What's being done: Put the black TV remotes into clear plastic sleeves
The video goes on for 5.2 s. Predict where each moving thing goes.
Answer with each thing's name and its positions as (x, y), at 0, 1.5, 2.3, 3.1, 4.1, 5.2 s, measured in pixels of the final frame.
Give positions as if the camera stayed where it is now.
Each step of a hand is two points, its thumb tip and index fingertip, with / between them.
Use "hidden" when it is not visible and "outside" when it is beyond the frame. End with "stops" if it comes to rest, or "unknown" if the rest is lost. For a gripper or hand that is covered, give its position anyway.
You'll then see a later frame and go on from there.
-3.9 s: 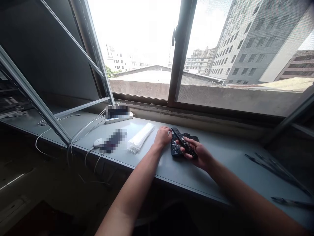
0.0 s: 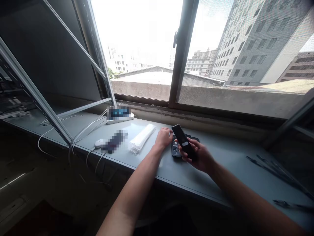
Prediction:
black TV remote: (184, 142) (185, 143) (190, 138) (197, 135) (203, 146) hidden
black TV remote: (196, 140) (196, 140) (196, 140) (196, 140) (199, 151) (194, 149)
left hand: (172, 133)/(174, 134) (172, 133)/(173, 133) (171, 134)/(174, 133) (175, 133)/(176, 134) (183, 142)/(182, 137) (186, 145)/(186, 140)
right hand: (187, 139)/(179, 140) (186, 138)/(181, 138) (187, 140)/(189, 136) (195, 134)/(193, 129) (192, 142)/(193, 138) (186, 143)/(185, 137)

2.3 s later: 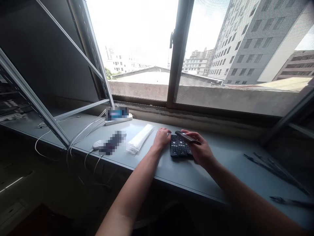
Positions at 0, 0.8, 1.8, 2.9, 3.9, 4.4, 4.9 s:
black TV remote: (188, 138) (195, 134) (201, 145) hidden (197, 143) stops
black TV remote: (194, 140) (194, 140) (197, 150) (192, 148) (190, 143) stops
left hand: (170, 134)/(172, 133) (174, 133)/(175, 133) (182, 142)/(180, 137) (184, 145)/(184, 139) (179, 141)/(182, 140) stops
right hand: (185, 139)/(187, 135) (193, 133)/(191, 129) (190, 141)/(192, 138) (185, 142)/(184, 137) (178, 154)/(180, 138) (176, 154)/(178, 138) (175, 154)/(178, 138)

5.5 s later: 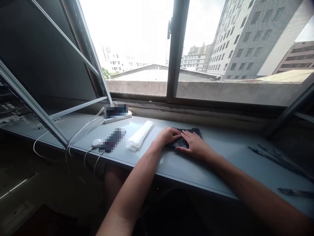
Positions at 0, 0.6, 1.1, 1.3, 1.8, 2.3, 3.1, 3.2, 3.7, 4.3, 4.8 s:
clear plastic sleeve: hidden hidden hidden hidden hidden hidden (141, 134) (145, 126) (174, 118) (171, 122) (169, 125)
left hand: (181, 136)/(183, 136) (180, 133)/(181, 132) (178, 130)/(179, 131) (178, 130)/(179, 131) (177, 129)/(178, 130) (168, 127)/(166, 127) (159, 126)/(152, 121) (161, 124)/(155, 115) (177, 122)/(171, 112) (169, 121)/(168, 111) (174, 120)/(180, 121)

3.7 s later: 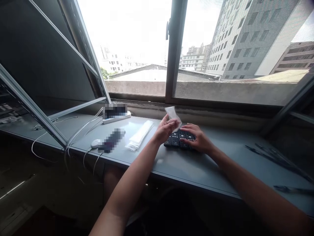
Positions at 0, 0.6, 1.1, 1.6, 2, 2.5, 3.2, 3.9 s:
clear plastic sleeve: (173, 118) (170, 122) (168, 125) (166, 124) (168, 125) (168, 126) (168, 126) (165, 125)
left hand: (176, 122)/(170, 112) (168, 121)/(167, 111) (173, 119)/(178, 121) (172, 121)/(175, 120) (177, 124)/(178, 122) (175, 124)/(179, 124) (168, 120)/(174, 119) (153, 119)/(160, 115)
right hand: (181, 139)/(180, 131) (182, 137)/(181, 133) (187, 133)/(181, 130) (184, 135)/(179, 128) (183, 136)/(178, 127) (182, 138)/(177, 131) (178, 143)/(173, 135) (178, 146)/(174, 130)

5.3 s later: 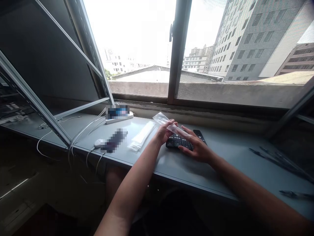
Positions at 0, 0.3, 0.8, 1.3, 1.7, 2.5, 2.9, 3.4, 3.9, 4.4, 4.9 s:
left hand: (173, 121)/(173, 120) (169, 120)/(169, 119) (174, 123)/(175, 121) (173, 123)/(174, 121) (174, 122)/(174, 120) (179, 127)/(180, 123) (179, 126)/(179, 122) (179, 125)/(179, 122) (178, 125)/(178, 122) (177, 123)/(176, 122) (171, 120)/(170, 121)
right hand: (180, 148)/(177, 130) (180, 148)/(176, 132) (179, 149)/(174, 134) (180, 148)/(176, 131) (179, 148)/(175, 132) (179, 149)/(176, 130) (178, 150)/(173, 135) (178, 150)/(176, 130) (179, 150)/(175, 131) (180, 147)/(175, 131) (189, 136)/(184, 130)

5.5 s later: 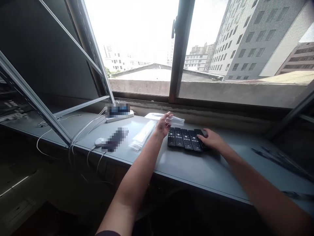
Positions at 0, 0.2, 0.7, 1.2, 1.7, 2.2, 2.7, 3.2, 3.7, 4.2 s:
black TV remote: (204, 138) (202, 139) (207, 129) (203, 130) (202, 130) (199, 132) (204, 126) (200, 130) (201, 130) (194, 135)
right hand: (198, 135)/(202, 130) (198, 136)/(202, 134) (208, 125)/(200, 126) (205, 126)/(199, 125) (200, 130)/(199, 126) (193, 132)/(194, 128) (198, 129)/(197, 124) (199, 128)/(198, 125) (200, 130)/(200, 125) (191, 134)/(194, 131)

